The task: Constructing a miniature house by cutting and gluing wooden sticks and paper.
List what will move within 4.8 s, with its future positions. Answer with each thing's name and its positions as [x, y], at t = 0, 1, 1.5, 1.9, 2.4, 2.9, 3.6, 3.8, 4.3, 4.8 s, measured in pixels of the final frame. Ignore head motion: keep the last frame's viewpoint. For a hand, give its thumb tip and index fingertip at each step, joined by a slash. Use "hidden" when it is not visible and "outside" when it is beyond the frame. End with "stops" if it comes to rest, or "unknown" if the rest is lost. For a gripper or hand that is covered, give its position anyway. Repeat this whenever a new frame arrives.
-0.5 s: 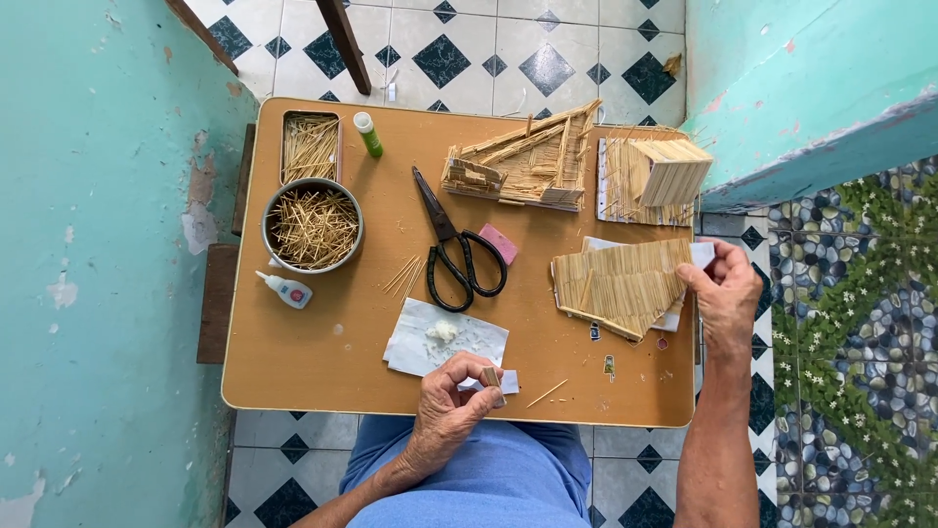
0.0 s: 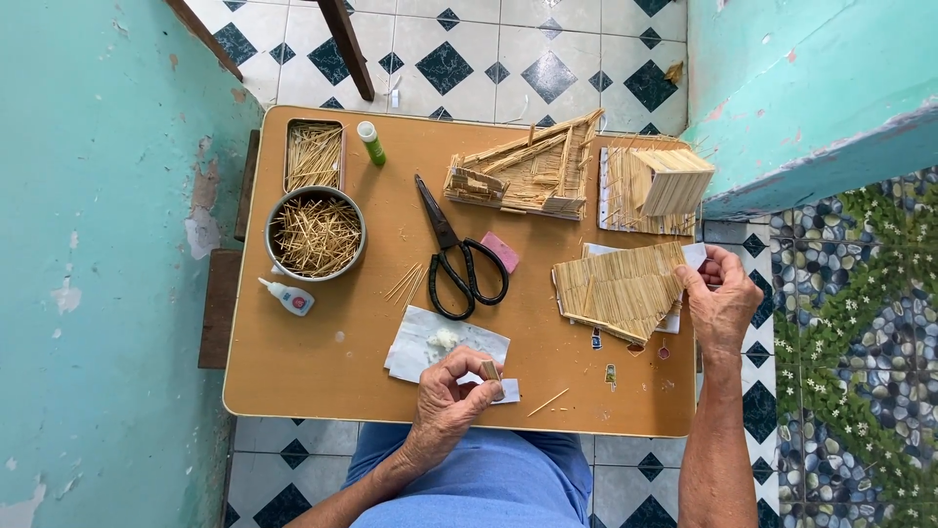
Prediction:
black scissors: [456, 255] [450, 253] [450, 256] [596, 322] [666, 391] [643, 380] [645, 371] stops
small wooden strip: [491, 377] [416, 310] [416, 308] [416, 306] [441, 312] [448, 305] [496, 253] [501, 241] [502, 233] [508, 235]
left hand: [503, 385]/[493, 384] [425, 307]/[427, 305] [426, 305]/[427, 303] [422, 310]/[425, 304] [448, 316]/[451, 310] [454, 307]/[456, 307] [507, 256]/[498, 254] [513, 245]/[505, 244] [503, 228]/[498, 234] [501, 222]/[498, 224]
right hand: [682, 266]/[705, 249] [458, 294]/[472, 253] [474, 301]/[476, 278] [588, 373]/[608, 362] [637, 429]/[665, 431] [611, 414]/[647, 416] [523, 276]/[535, 258] [516, 254]/[525, 241] [533, 241]/[536, 231] [525, 239]/[532, 221]

